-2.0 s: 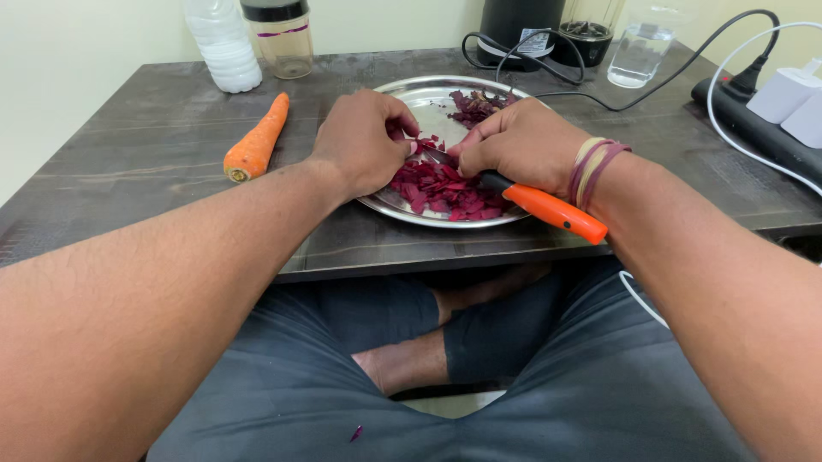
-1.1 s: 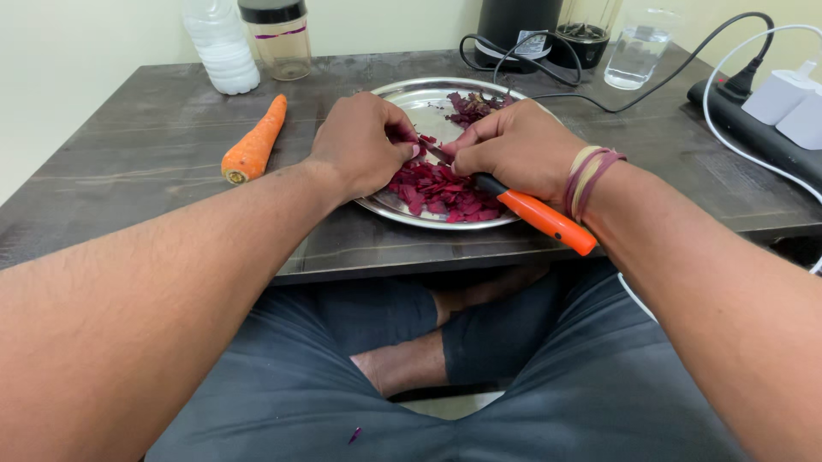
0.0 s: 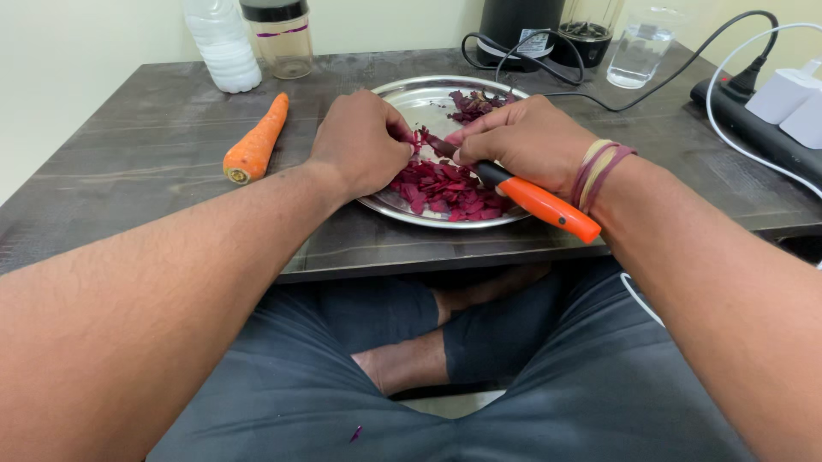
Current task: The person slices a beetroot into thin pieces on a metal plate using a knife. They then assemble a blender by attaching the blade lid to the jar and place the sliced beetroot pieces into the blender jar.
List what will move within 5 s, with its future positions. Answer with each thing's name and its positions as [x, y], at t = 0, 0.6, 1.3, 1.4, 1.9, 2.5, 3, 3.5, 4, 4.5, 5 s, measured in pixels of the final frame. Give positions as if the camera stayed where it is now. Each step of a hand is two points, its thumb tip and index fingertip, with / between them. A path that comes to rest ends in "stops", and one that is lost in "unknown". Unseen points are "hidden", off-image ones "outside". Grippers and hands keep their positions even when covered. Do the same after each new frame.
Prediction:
orange-handled knife: [509, 186] [512, 190] [508, 184] [507, 182] [528, 187] [491, 154] [539, 183] [540, 177] [549, 141] [506, 150] [480, 165]
left hand: [403, 143]/[407, 140] [411, 147]/[407, 143] [394, 135]/[394, 138] [390, 127]/[393, 129] [400, 90]/[403, 88] [476, 198]/[460, 133] [444, 152]/[425, 115] [496, 199]/[489, 118] [401, 127]/[384, 82] [364, 134]/[370, 89] [363, 134]/[367, 91]
right hand: [461, 157]/[452, 154] [456, 169]/[451, 165] [467, 163]/[464, 163] [467, 160]/[463, 166] [477, 161]/[481, 142] [497, 170]/[491, 145] [498, 150]/[510, 149] [493, 132]/[494, 164] [534, 126]/[530, 146] [509, 146]/[500, 138] [499, 165]/[475, 159]

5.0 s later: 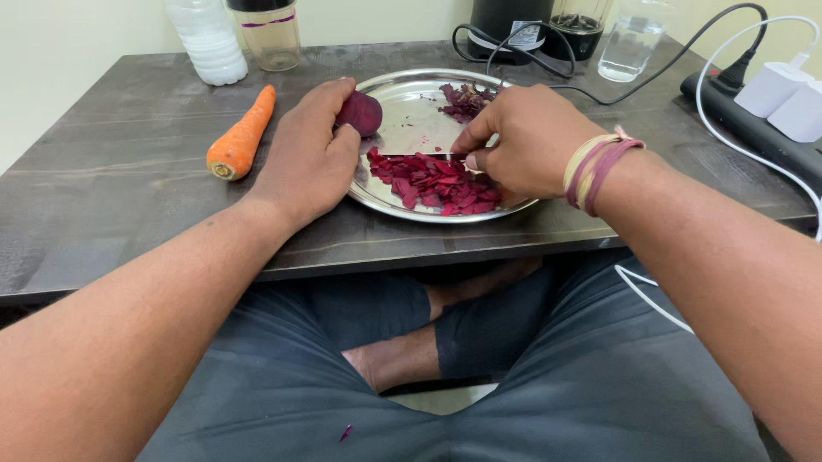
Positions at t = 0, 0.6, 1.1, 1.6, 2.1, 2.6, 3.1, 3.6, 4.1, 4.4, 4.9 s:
orange-handled knife: [465, 158] [457, 142] [462, 131] [503, 142] [498, 137] [483, 131] [498, 128] [541, 132] [497, 136] [489, 147] [495, 145]
left hand: [345, 126]/[349, 81] [334, 124]/[344, 77] [335, 124]/[343, 79] [337, 128]/[346, 80] [368, 118]/[364, 86] [493, 201]/[459, 119] [469, 194]/[434, 118] [441, 185]/[421, 127] [433, 164]/[413, 127] [431, 164]/[413, 126] [396, 148]/[378, 112]
right hand: [484, 158]/[460, 152] [462, 137]/[445, 131] [470, 135]/[453, 133] [518, 141]/[503, 141] [513, 132]/[492, 135] [493, 125]/[481, 127] [504, 120]/[497, 126] [514, 122]/[521, 114] [472, 117]/[477, 121] [463, 134]/[481, 130] [518, 103]/[533, 96]

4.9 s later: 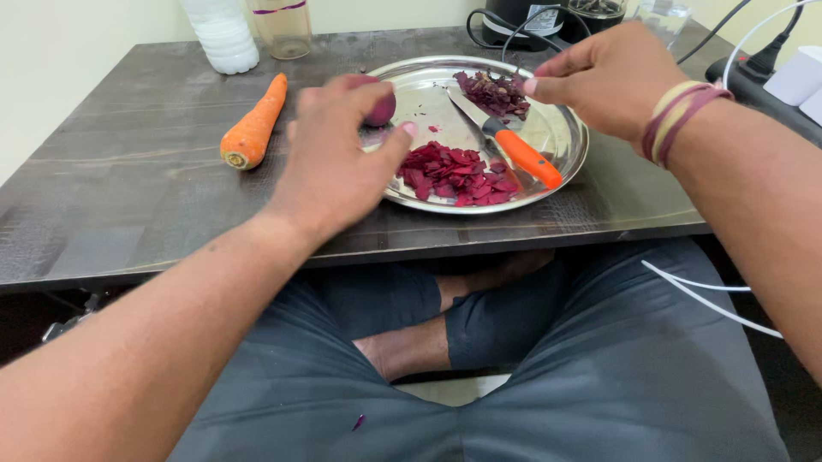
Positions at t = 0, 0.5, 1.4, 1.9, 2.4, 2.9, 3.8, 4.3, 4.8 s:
orange-handled knife: [501, 135] [501, 135] [483, 104] [357, 84] [206, 81] [120, 93] [100, 124] [130, 122] [126, 126]
round metal plate: [460, 132] [472, 132] [433, 99] [260, 87] [86, 91] [11, 105] [42, 136] [53, 137] [100, 136]
pile of chopped beetroot: [452, 175] [452, 175] [417, 140] [242, 127] [54, 137] outside [5, 185] [69, 178] [69, 180]
carrot: [254, 126] [254, 126] [254, 126] [254, 126] [254, 126] [254, 126] [254, 126] [254, 126] [165, 115]
left hand: [404, 137]/[386, 100] [342, 134]/[335, 133] [297, 88]/[307, 90] [147, 79]/[161, 79] outside outside outside outside outside
right hand: [529, 90]/[544, 83] [578, 116]/[586, 115] [556, 90]/[561, 90] [430, 62]/[442, 64] [296, 56]/[302, 61] [229, 78]/[236, 63] [208, 104]/[225, 90] [221, 98]/[231, 86] [216, 151]/[234, 90]

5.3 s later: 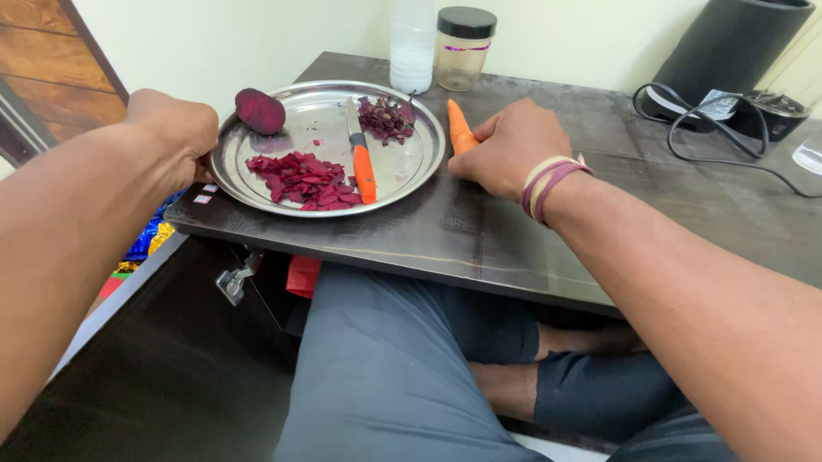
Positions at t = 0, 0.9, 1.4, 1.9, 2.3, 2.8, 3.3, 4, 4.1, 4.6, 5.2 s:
orange-handled knife: [360, 148] [382, 156] [388, 153] [389, 160] [410, 169] stops
round metal plate: [326, 146] [336, 168] [344, 177] [337, 186] [317, 125] stops
pile of chopped beetroot: [303, 181] [320, 194] [328, 198] [323, 208] [329, 213] stops
carrot: [461, 132] [514, 112] [500, 100] [495, 119] [476, 113] stops
left hand: [209, 123]/[210, 123] [225, 132]/[210, 144] [230, 130]/[216, 146] [218, 131]/[203, 146] [222, 115]/[215, 127] [255, 85]/[255, 81] [491, 38]/[494, 29] [587, 113]/[595, 85] [600, 114]/[603, 80] [624, 125]/[620, 71] [636, 121]/[626, 74]
right hand: [456, 168]/[468, 150] [511, 140]/[526, 126] [496, 126]/[515, 109] [491, 145]/[522, 125] [531, 163]/[550, 149] [583, 164]/[591, 157] [660, 121]/[663, 119] [712, 88]/[740, 75] [706, 86]/[746, 67] [682, 103]/[690, 77] [688, 100]/[703, 72]

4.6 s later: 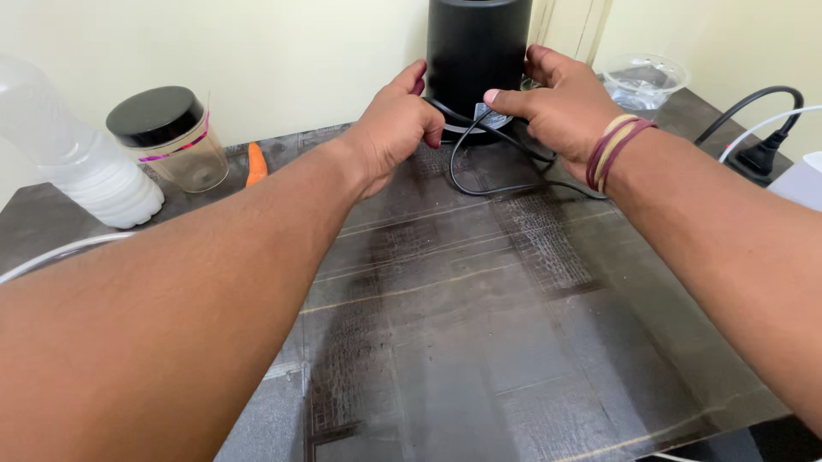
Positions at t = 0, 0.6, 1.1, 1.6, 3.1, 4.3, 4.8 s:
black cylindrical blender base: [477, 62] [476, 62] [474, 73] [470, 82] [378, 202] [276, 259] [281, 250]
left hand: [438, 138]/[421, 63] [447, 131]/[428, 65] [450, 127]/[440, 64] [443, 134]/[437, 63] [356, 271]/[379, 176] [279, 310]/[252, 214] [247, 276]/[251, 213]
right hand: [486, 97]/[489, 58] [491, 94]/[501, 48] [485, 103]/[494, 53] [487, 109]/[490, 54] [429, 222]/[457, 139] [359, 265]/[382, 171] [357, 270]/[374, 175]

